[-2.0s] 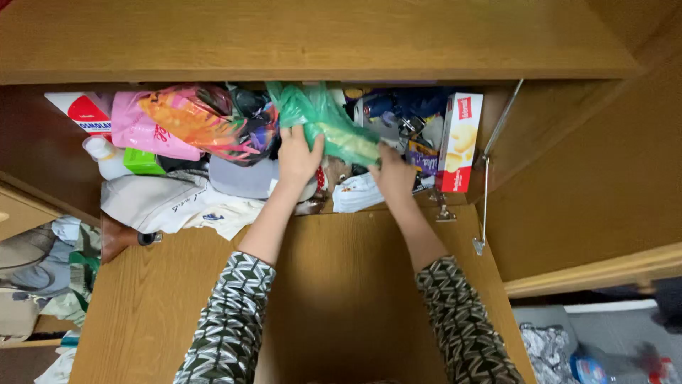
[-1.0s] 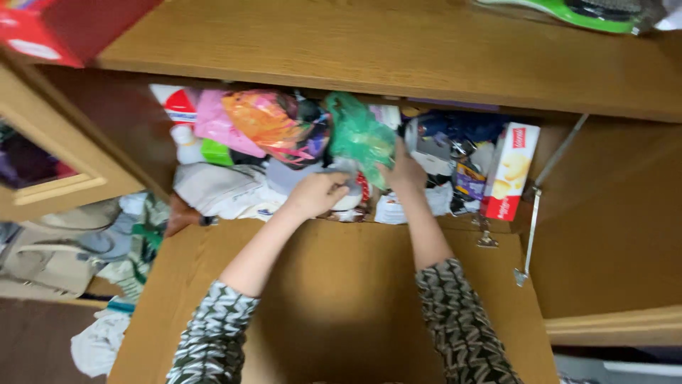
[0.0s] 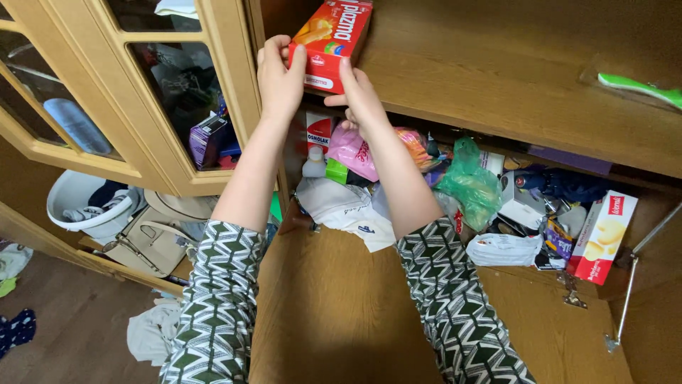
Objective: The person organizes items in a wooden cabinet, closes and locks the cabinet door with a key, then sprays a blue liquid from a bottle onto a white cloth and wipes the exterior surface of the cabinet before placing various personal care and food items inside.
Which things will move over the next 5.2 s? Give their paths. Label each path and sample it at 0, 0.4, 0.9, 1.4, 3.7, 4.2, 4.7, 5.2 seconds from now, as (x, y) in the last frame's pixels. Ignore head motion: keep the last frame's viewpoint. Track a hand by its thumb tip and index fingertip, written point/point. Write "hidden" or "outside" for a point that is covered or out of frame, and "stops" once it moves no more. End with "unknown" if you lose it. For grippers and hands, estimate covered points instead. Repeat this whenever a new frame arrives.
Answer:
red Plazma biscuit box: (331, 43) (320, 51) (329, 95) (451, 245) (615, 219) outside stops
wooden drop-down cabinet door: (400, 331) (400, 331) (400, 331) (400, 331) (400, 331) (400, 331) (434, 348) (486, 318)
left hand: (300, 47)/(284, 37) (290, 42)/(294, 60) (306, 84)/(300, 76) (391, 305)/(396, 242) (546, 219)/(537, 225) outside/(581, 375) outside (498, 379)/(514, 366)
right hand: (347, 57)/(342, 70) (347, 53)/(338, 75) (359, 90)/(353, 103) (414, 323)/(415, 289) unknown

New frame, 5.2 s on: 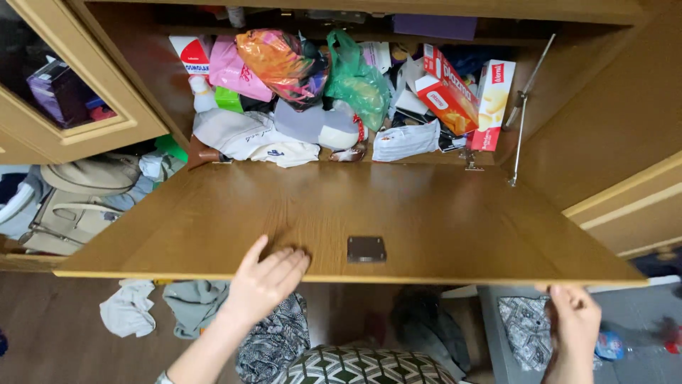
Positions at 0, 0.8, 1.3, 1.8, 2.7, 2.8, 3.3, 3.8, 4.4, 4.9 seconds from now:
wooden drop-down cabinet door: (346, 222) (357, 117) (352, 103) (345, 100) (344, 93) (343, 92) (338, 93) (334, 90) stops
small metal key: hidden (566, 150) (463, 214) (404, 251) (338, 48) (335, 45) (339, 45) (343, 45) (337, 41) (339, 48)
left hand: (292, 272)/(304, 256) (310, 84)/(304, 40) (315, 51)/outside (310, 43)/outside (310, 30)/outside (309, 30)/outside (308, 30)/outside (305, 27)/outside stops
right hand: (553, 286)/(546, 290) (596, 100)/(587, 109) (430, 198)/(424, 200) (407, 241)/(398, 240) (352, 71)/(356, 54) (349, 67)/(353, 53) (352, 57)/(356, 52) (369, 47)/(365, 45) (351, 52)/(359, 75) (369, 52)/(345, 66)

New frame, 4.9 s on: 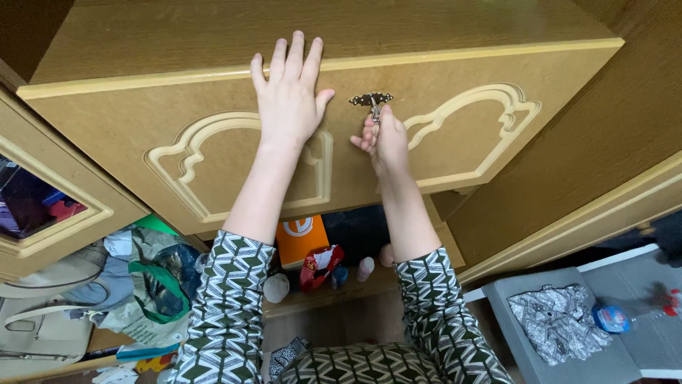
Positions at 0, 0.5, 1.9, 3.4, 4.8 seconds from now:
wooden drop-down cabinet door: (346, 139) (346, 137) (381, 150) (343, 140) (340, 181)
small metal key: (375, 110) (373, 105) (314, 178) stops
green hairbrush in clear wrapper: (572, 0) (572, 0) (572, 0) hidden (480, 9)
left hand: (332, 92)/(315, 38) (329, 91)/(312, 38) (330, 120)/(312, 95) (322, 110)/(305, 66) (417, 35)/outside
right hand: (389, 105)/(370, 121) (377, 109)/(374, 117) (490, 113)/(484, 113) (369, 126)/(365, 103) (544, 9)/outside

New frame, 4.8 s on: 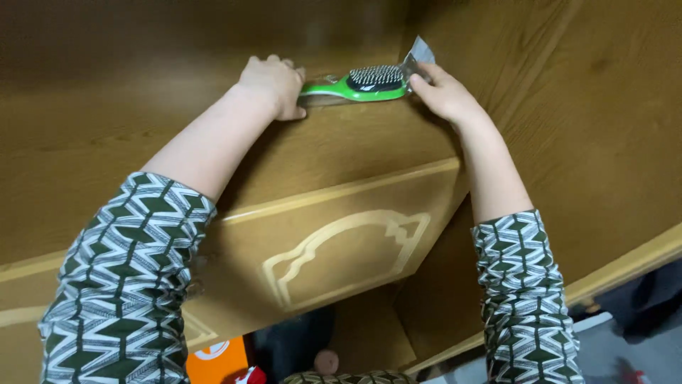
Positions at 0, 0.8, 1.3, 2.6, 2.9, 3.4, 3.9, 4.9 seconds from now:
green hairbrush in clear wrapper: (354, 85) (388, 105) (568, 292) outside outside (525, 372) stops
left hand: (303, 114)/(297, 75) (330, 109)/(326, 102) (462, 241)/(460, 240) outside (525, 374)/(525, 375) outside outside outside
right hand: (413, 77)/(421, 61) (493, 133)/(500, 81) outside outside outside outside outside outside

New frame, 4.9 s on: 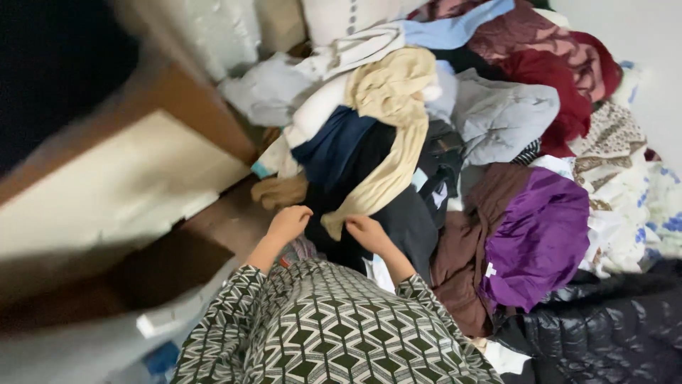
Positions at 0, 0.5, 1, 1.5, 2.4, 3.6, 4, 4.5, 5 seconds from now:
white cloth: (350, 51) (324, 83) (311, 86) (326, 251) outside outside outside outside outside
spray bottle of blue liquid with red nozzle: (160, 352) (160, 352) (160, 352) (160, 352) (160, 352) (189, 284) (164, 346) outside outside
left hand: (309, 217)/(312, 215) (318, 144)/(318, 131) (300, 99)/(302, 96) (324, 272)/(335, 270) outside outside outside outside outside
right hand: (348, 227)/(346, 218) (347, 213)/(346, 207) (367, 219)/(367, 217) (383, 242)/(380, 235) (310, 324)/(306, 321) (181, 270)/(179, 266) (167, 330)/(154, 322) outside outside

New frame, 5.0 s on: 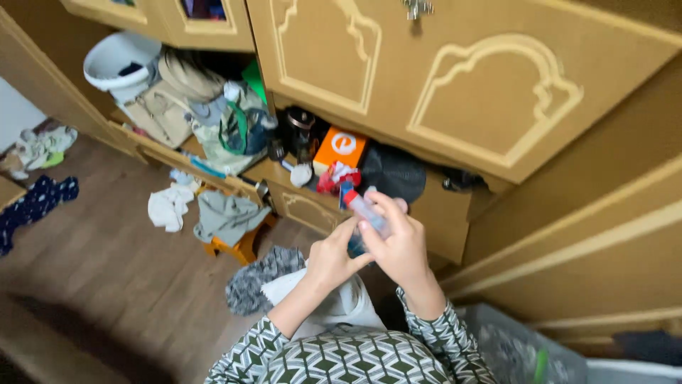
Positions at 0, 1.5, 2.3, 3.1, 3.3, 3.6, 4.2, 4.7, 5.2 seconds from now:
white cloth: (332, 304) (292, 103) (356, 129) (378, 138) (379, 136) (361, 129) (317, 142) (300, 131) (294, 145)
spray bottle of blue liquid with red nozzle: (362, 226) (374, 20) (458, 60) (492, 68) (489, 71) (479, 146) (430, 205) (425, 203) (423, 198)
left hand: (374, 258)/(358, 216) (348, 52)/(353, 21) (423, 87)/(440, 64) (447, 104)/(467, 82) (441, 104)/(463, 83) (382, 113)/(402, 96) (292, 123)/(304, 117) (250, 99)/(251, 95) (251, 120)/(247, 114)
right hand: (364, 223)/(371, 196) outside (476, 29)/(510, 3) (512, 52)/(557, 34) (513, 62)/(562, 39) (515, 139)/(552, 133) (449, 233)/(473, 236) (433, 220)/(458, 226) (423, 217)/(448, 214)

